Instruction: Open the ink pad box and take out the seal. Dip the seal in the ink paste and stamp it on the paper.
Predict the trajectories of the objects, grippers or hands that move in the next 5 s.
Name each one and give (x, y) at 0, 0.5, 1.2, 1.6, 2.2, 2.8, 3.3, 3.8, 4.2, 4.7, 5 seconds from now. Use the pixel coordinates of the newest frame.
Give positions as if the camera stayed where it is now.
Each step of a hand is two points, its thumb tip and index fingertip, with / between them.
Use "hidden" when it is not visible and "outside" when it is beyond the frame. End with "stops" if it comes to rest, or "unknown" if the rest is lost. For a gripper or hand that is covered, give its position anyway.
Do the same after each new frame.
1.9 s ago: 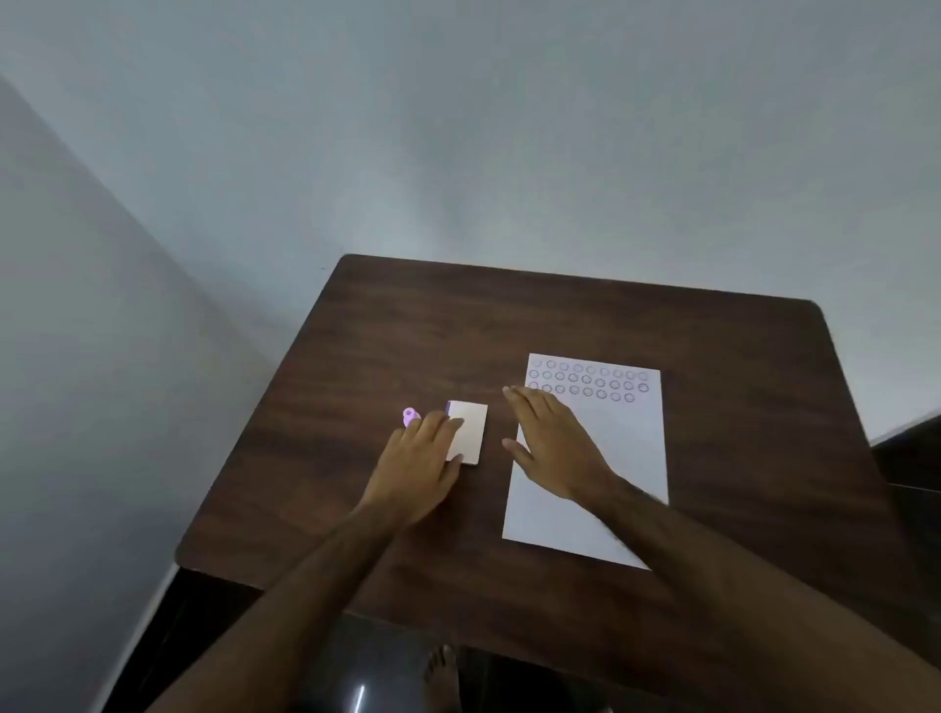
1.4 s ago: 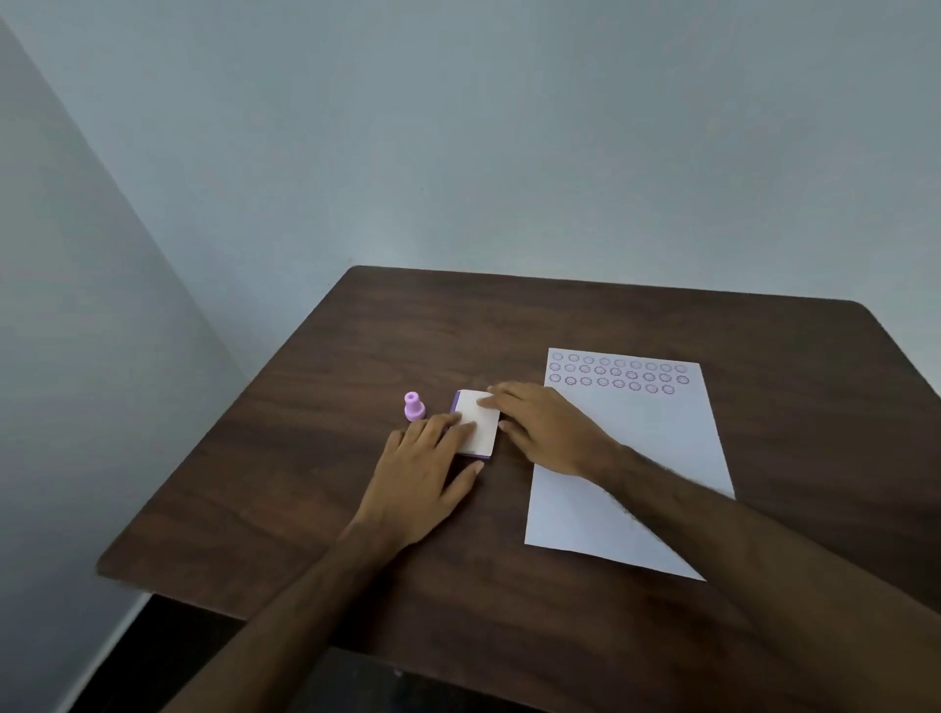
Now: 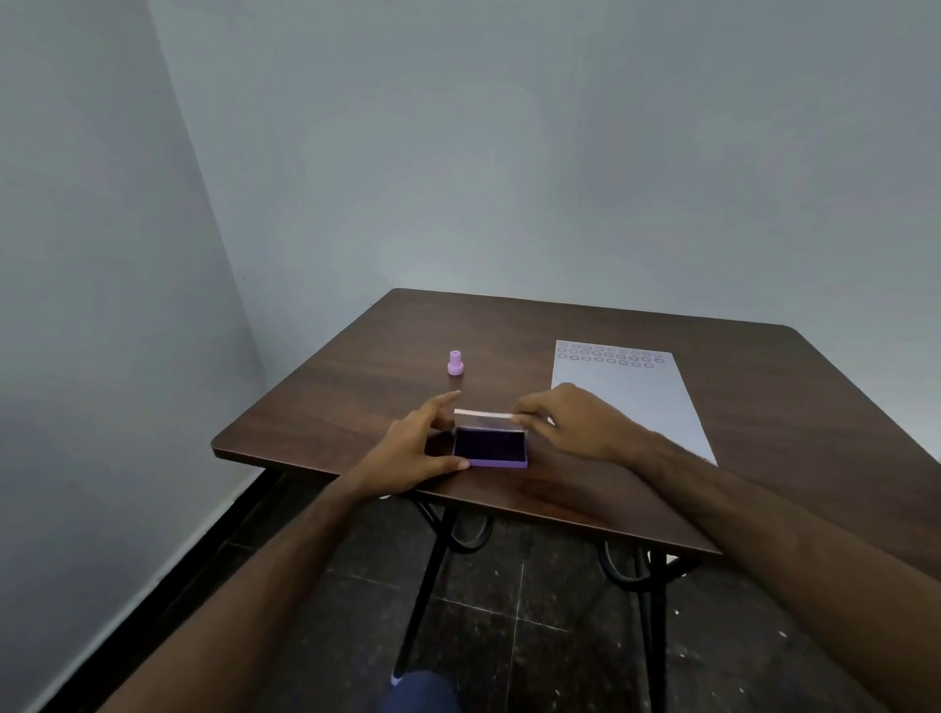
white ink pad lid: (488, 419) (470, 391) (460, 406) stops
small pink seal stamp: (456, 360) (456, 360) (453, 359) (475, 358) (517, 385) (538, 385) (517, 391) (509, 400) (470, 431) (466, 440) (466, 439)
round pink seal cap: (456, 370) (456, 370) (452, 370) (467, 366) (508, 387) (432, 402) (430, 421) (437, 437) stops
left hand: (465, 461)/(460, 391) (422, 424)/(419, 394) (413, 418)/(418, 407) (422, 415)/(418, 394) (518, 398)/(508, 378) (443, 414)/(432, 396) (441, 423)/(427, 393) (473, 446)/(465, 406) (483, 462)/(471, 425) (478, 465)/(466, 431) (477, 466)/(464, 432)
right hand: (516, 415)/(513, 421) (493, 370)/(493, 384) (452, 362)/(446, 353) (465, 364)/(467, 353) (518, 378)/(512, 385) (543, 380)/(535, 386) (522, 386)/(512, 393) (503, 399)/(503, 399) (473, 433)/(472, 427) (457, 442)/(457, 435) (459, 441)/(453, 435)

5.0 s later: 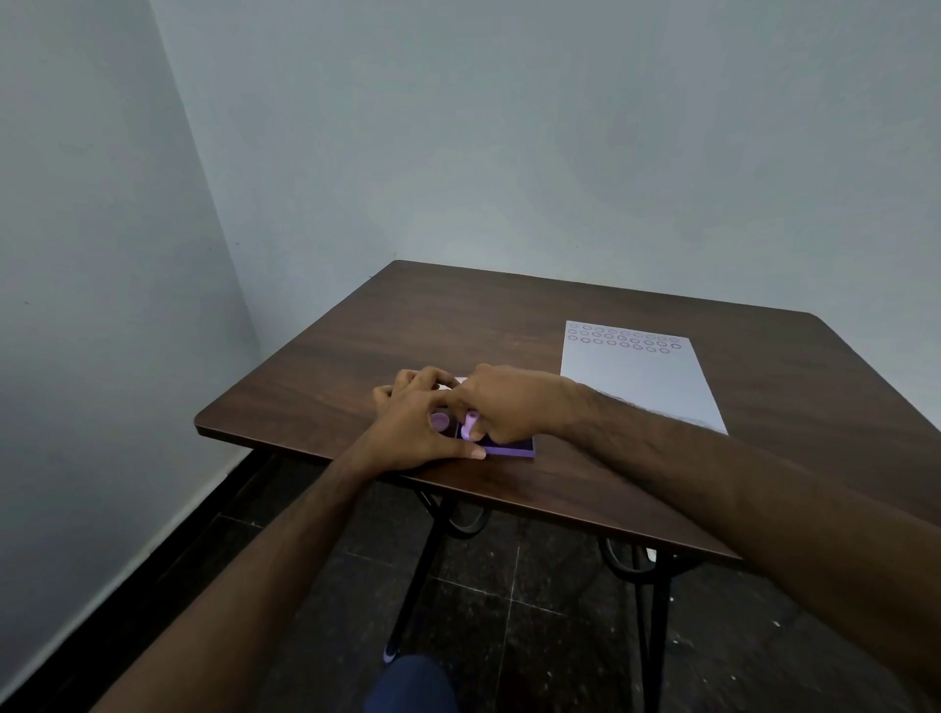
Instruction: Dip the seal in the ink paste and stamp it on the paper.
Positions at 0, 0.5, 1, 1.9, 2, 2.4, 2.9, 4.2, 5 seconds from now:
small pink seal stamp: (470, 425) (470, 427) (470, 427) (687, 366) (676, 376) (680, 397) (779, 475) (687, 400) (682, 409)
white paper with stamp marks: (637, 376) (637, 376) (637, 376) (637, 376) (637, 376) (648, 389) (725, 473) (759, 514) (759, 514)
left hand: (482, 454)/(469, 417) (483, 455)/(466, 420) (483, 457)/(466, 419) (597, 402)/(595, 372) (622, 401)/(612, 365) (648, 424)/(621, 394) (712, 473)/(714, 450) (670, 451)/(655, 419) (670, 453)/(654, 421)
right hand: (463, 427)/(456, 419) (471, 431)/(451, 424) (462, 431)/(444, 415) (687, 375)/(684, 372) (685, 392)/(681, 384) (690, 411)/(689, 405) (779, 486)/(780, 479) (686, 400)/(684, 401) (679, 412)/(678, 410)

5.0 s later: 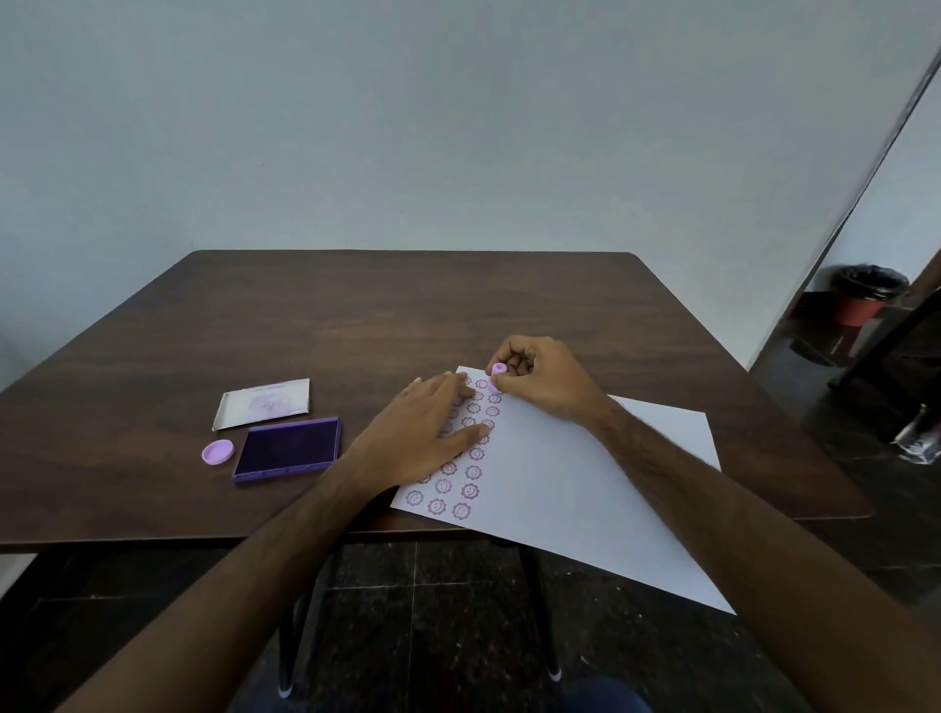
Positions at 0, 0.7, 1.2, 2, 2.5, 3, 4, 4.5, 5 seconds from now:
small pink seal stamp: (498, 375) (497, 373) (496, 372) (495, 374) (496, 373) (495, 373) (527, 382) (525, 357) (418, 358)
white paper with stamp marks: (566, 470) (566, 470) (566, 470) (566, 470) (566, 470) (566, 470) (566, 470) (562, 450) (544, 445)
left hand: (486, 425)/(473, 392) (449, 377)/(465, 371) (462, 378)/(467, 372) (472, 403)/(472, 360) (473, 401)/(472, 360) (471, 402)/(471, 360) (473, 399)/(472, 359) (455, 407)/(466, 363) (218, 443)/(220, 412)
right hand: (496, 378)/(495, 376) (498, 373)/(500, 374) (496, 380)/(499, 373) (497, 382)/(500, 375) (496, 384)/(497, 374) (495, 385)/(498, 373) (534, 380)/(526, 385) (534, 357)/(527, 368) (426, 353)/(417, 368)

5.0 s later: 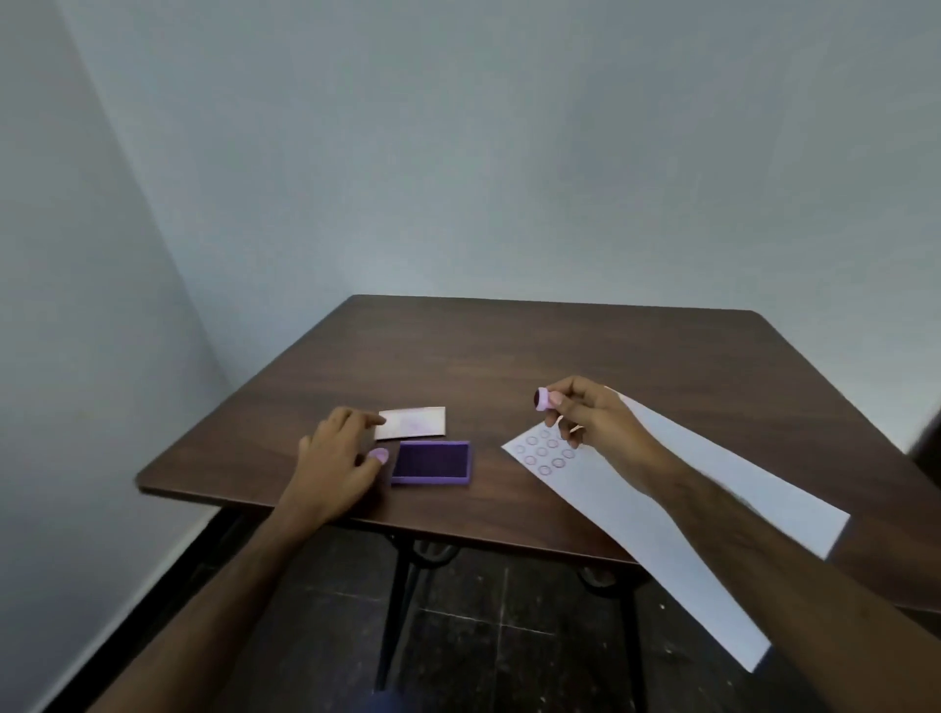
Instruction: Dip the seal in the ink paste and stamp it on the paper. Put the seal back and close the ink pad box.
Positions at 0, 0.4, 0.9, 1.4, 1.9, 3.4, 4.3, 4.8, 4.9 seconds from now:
white ink pad lid: (410, 423) (410, 423) (410, 423) (410, 423) (410, 423) (415, 416) (436, 423) (431, 430) (432, 431)
small pink seal stamp: (544, 398) (464, 419) (431, 429) (430, 435) (427, 429) (454, 385) stops
round pink seal cap: (378, 456) (374, 453) (405, 439) (413, 442) (415, 435) (454, 395) stops
left hand: (379, 451)/(381, 427) (380, 454)/(376, 450) (411, 454)/(403, 422) (414, 459)/(403, 420) (417, 451)/(397, 395) (372, 419)/(382, 414) (395, 431)/(396, 417) (390, 440)/(392, 431) (389, 443)/(392, 433)
right hand: (551, 395)/(542, 407) (467, 417)/(460, 425) (433, 439)/(430, 422) (421, 448)/(423, 431) (419, 440)/(420, 426) (448, 410)/(451, 421) (470, 418)/(470, 425) (466, 427)/(458, 430) (465, 433)/(456, 432)

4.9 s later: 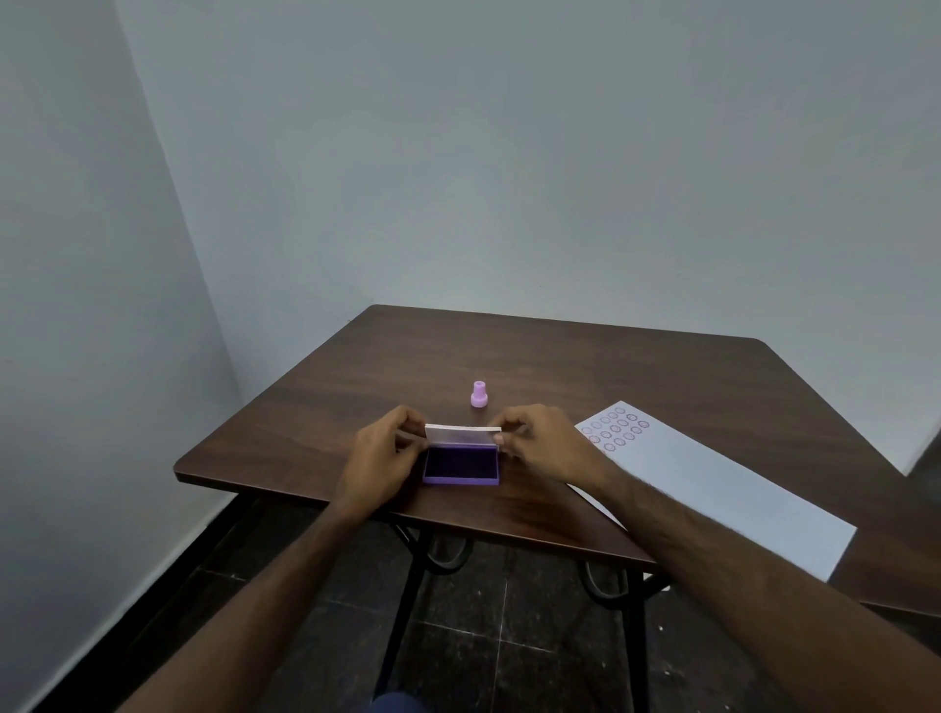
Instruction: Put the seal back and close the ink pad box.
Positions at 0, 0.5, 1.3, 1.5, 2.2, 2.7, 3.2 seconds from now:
white ink pad lid: (463, 434) (463, 461) (463, 461) (464, 460) (448, 456) stops
white paper with stamp marks: (684, 495) (684, 495) (684, 495) (684, 495) (697, 503) (649, 434) (642, 392)
left hand: (423, 442)/(428, 432) (441, 485)/(438, 459) (440, 482)/(442, 461) (443, 481)/(444, 451) (664, 515)/(648, 484) (627, 440)/(605, 402) (616, 413)/(601, 381)
right hand: (497, 436)/(488, 435) (496, 474)/(491, 453) (491, 481)/(483, 449) (495, 485)/(485, 437) (718, 512)/(703, 475) (642, 443)/(659, 420) (628, 412)/(652, 398)

